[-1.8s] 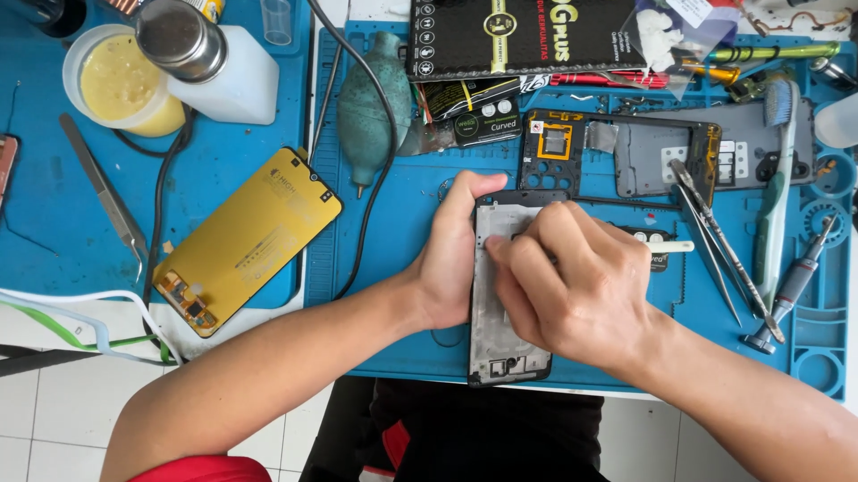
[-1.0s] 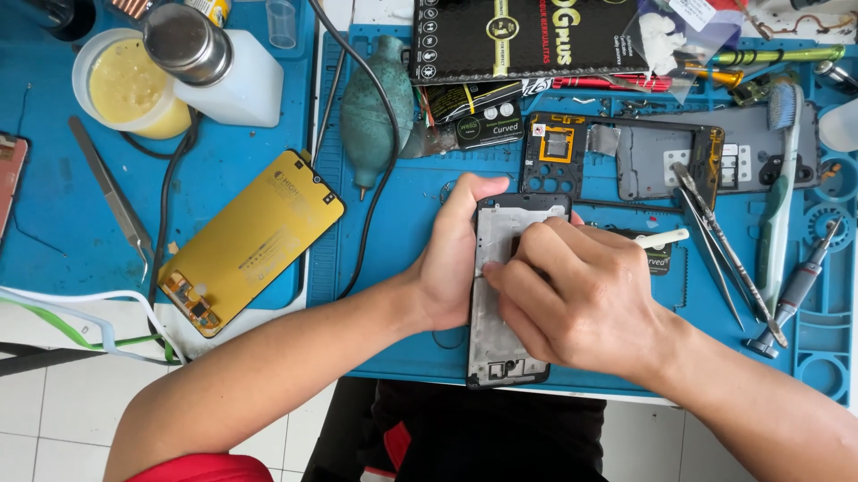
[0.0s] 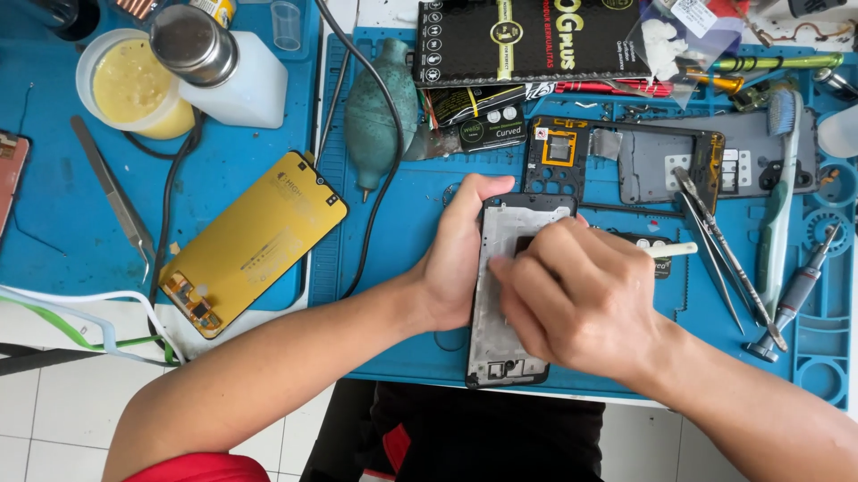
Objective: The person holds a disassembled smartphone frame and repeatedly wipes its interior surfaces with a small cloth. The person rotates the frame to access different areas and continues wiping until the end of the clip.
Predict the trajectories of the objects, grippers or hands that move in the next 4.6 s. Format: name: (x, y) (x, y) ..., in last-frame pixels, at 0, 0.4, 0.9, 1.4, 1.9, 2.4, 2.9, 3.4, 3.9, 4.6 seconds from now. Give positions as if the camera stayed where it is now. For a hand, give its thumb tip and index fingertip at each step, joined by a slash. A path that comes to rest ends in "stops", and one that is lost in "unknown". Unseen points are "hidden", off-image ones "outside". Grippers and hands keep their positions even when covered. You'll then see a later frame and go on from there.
thin scraper tool with a white handle: (666, 250) (669, 248) (673, 243) (678, 238) stops
left hand: (507, 182)/(576, 230) (507, 183)/(520, 238) (510, 184)/(527, 235) (511, 181)/(553, 215) (511, 183)/(542, 223) (509, 186)/(542, 228) (517, 188)/(545, 232) (515, 186)/(544, 224) (516, 189)/(544, 229) (516, 191)/(556, 235)
right hand: (501, 261)/(532, 286) (504, 258)/(524, 272) (508, 248)/(532, 272) (517, 225)/(524, 237) (518, 220)/(529, 240) (516, 226)/(523, 241) (523, 213)/(534, 238) (520, 220)/(534, 247) (527, 211)/(536, 238) (535, 212)/(535, 232)

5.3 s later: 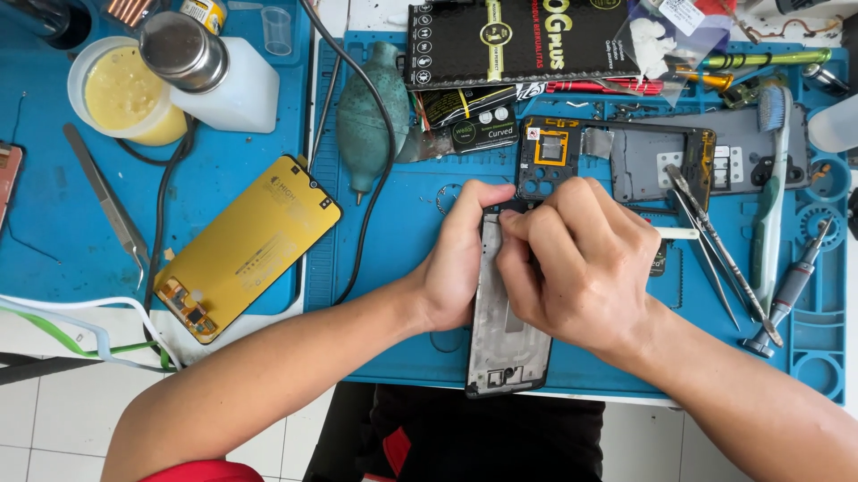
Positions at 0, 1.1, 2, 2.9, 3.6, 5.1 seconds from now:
left hand: (511, 189)/(549, 227) (509, 190)/(518, 234) (513, 191)/(531, 236) (511, 191)/(548, 230) (510, 188)/(540, 227) (508, 188)/(536, 228)
right hand: (519, 210)/(523, 235) (519, 212)/(532, 241) (518, 213)/(532, 240) (520, 220)/(519, 232) (518, 219)/(511, 223) (518, 235)/(509, 240)

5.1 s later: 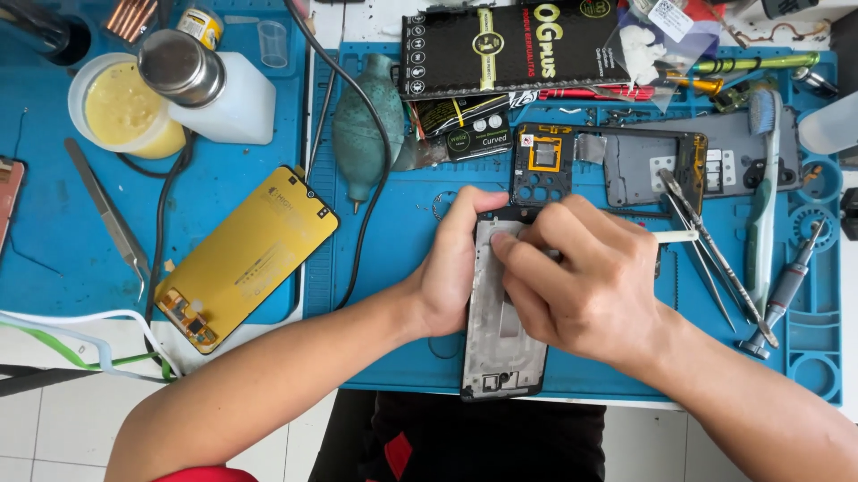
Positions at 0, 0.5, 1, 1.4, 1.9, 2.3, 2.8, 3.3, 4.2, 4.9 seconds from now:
black and silver smartphone frame: (509, 304) (511, 304) (511, 304) (509, 302) (513, 305) (513, 304) (514, 303) (515, 305) (505, 279) (505, 283)
thin scraper tool with a white handle: (668, 237) (671, 234) (670, 229) (663, 237) (675, 231) (666, 234) (668, 229) (668, 237) hidden (657, 444)
left hand: (504, 195)/(531, 235) (502, 195)/(530, 235) (505, 195)/(528, 238) (503, 196)/(516, 246) (506, 196)/(551, 240) (506, 196)/(533, 238) (508, 194)/(533, 235) (509, 197)/(539, 238) (470, 167)/(560, 212) (469, 168)/(562, 216)
right hand: (512, 242)/(504, 247) (518, 234)/(509, 244) (515, 231)/(508, 243) (509, 258)/(499, 260) (520, 224)/(508, 226) (516, 239)/(504, 244) (514, 238)/(504, 241) (518, 246)/(502, 242) unknown

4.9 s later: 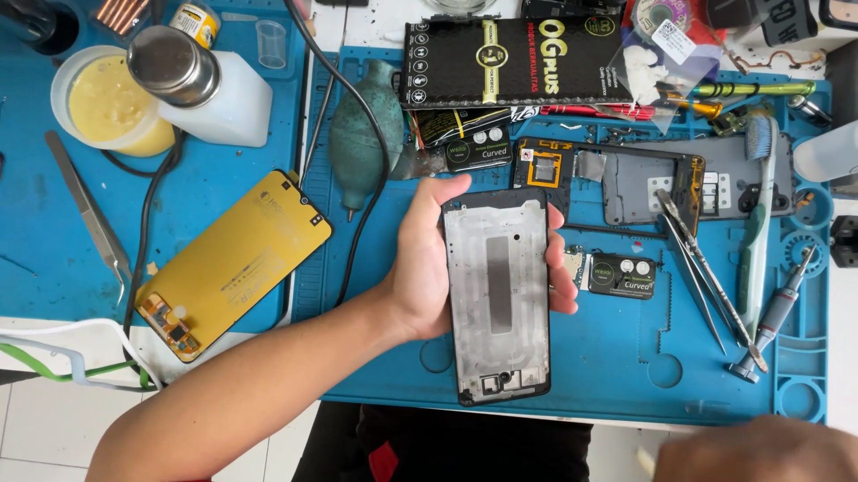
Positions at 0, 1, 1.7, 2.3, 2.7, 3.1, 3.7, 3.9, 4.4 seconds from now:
black and silver smartphone frame: (499, 296) (546, 302) (552, 284) (528, 272) (526, 278) (523, 282) stops
thin scraper tool with a white handle: (645, 462) (649, 282) (661, 279) (652, 273) (644, 269) (718, 269) (707, 270) (693, 271) (701, 270)
left hand: (466, 178)/(558, 230) (504, 171)/(610, 242) (494, 177)/(619, 283) (489, 175)/(603, 274) (500, 188)/(610, 253) (502, 191)/(596, 271) (510, 190)/(586, 274) (510, 184)/(583, 251) (510, 187)/(584, 263)
right hand: outside (638, 215)/(620, 205) (650, 219)/(637, 193) (627, 227)/(618, 181) (566, 243)/(554, 236) (544, 245)/(541, 239) (545, 234)/(540, 230) (526, 254)/(519, 250) (533, 247)/(525, 239)

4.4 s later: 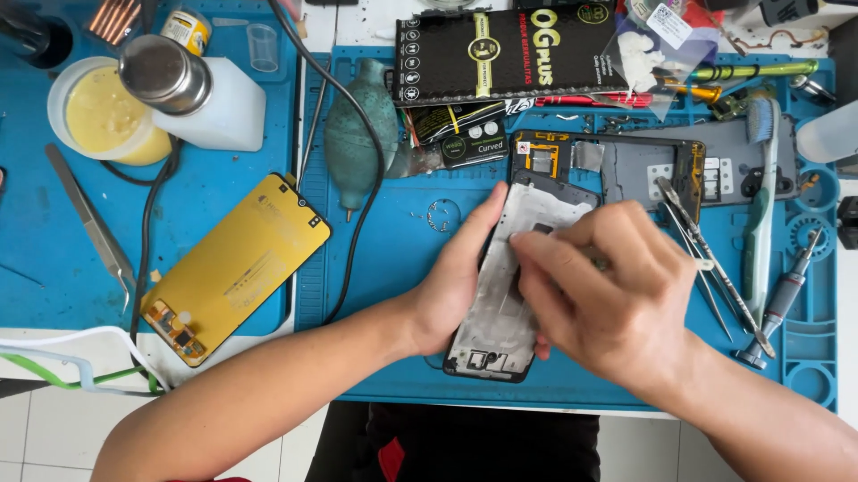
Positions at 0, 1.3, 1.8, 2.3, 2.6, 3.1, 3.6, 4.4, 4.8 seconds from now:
thin scraper tool with a white handle: (700, 265) (704, 263) (696, 268) (683, 275) (690, 263) (679, 276) (684, 267) (675, 286) (650, 285)
left hand: (505, 186)/(582, 260) (506, 184)/(579, 279) (510, 185)/(576, 276) (507, 188)/(566, 242) (505, 183)/(591, 250) (504, 185)/(559, 247) (498, 178)/(570, 225) (498, 180)/(557, 239) (488, 173)/(553, 235)
right hand: (529, 247)/(521, 239) (538, 236)/(529, 234) (527, 251)/(519, 247) (520, 261)/(506, 257) (524, 248)/(515, 244) (517, 277)/(501, 271) (520, 251)/(505, 254) (511, 280)/(499, 266) (494, 306)/(485, 294)

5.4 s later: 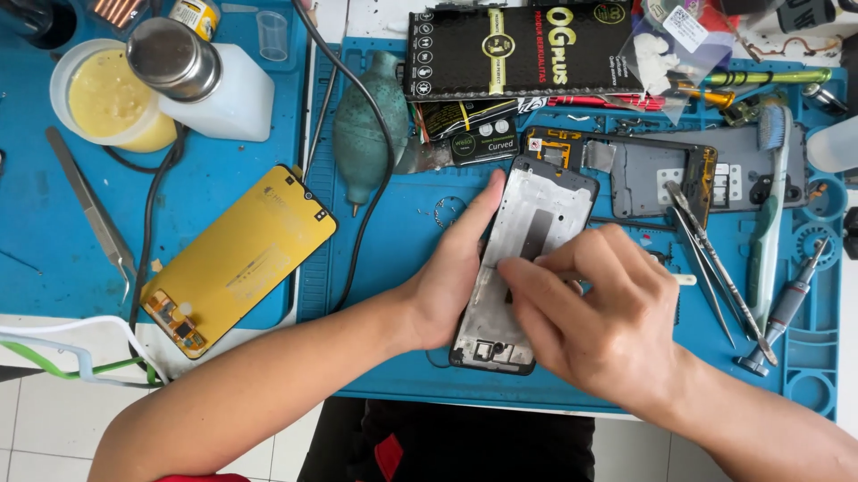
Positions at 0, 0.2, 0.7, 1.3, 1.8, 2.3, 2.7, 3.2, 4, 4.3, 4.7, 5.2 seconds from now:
black and silver smartphone frame: (523, 265) (524, 265) (527, 267) (524, 264) (524, 266) (525, 265) (521, 265) (521, 264) (519, 259) (520, 256) (520, 248) (517, 249)
thin scraper tool with a white handle: (681, 280) (650, 279) (675, 280) (664, 290) (658, 287) (652, 284) (658, 290) (648, 293) (674, 291) (675, 283) (664, 282) (656, 282)
left hand: (504, 173)/(573, 234) (508, 174)/(544, 247) (513, 175)/(556, 252) (503, 168)/(570, 244) (495, 173)/(546, 259) (506, 176)/(561, 259) (489, 172)/(557, 248) (494, 169)/(576, 253) (485, 167)/(577, 245) (469, 165)/(581, 248) (464, 163)/(584, 224) (468, 164)/(577, 231)
right hand: (520, 274)/(507, 267) (503, 314)/(485, 305) (518, 297)/(501, 282) (509, 308)/(493, 293) (502, 322)/(489, 317) (502, 338)/(492, 326) (499, 319)/(488, 312) (492, 335)/(483, 327) (507, 321)/(497, 305) (519, 302)/(505, 302) (504, 300)/(486, 292) (497, 310)/(487, 309)

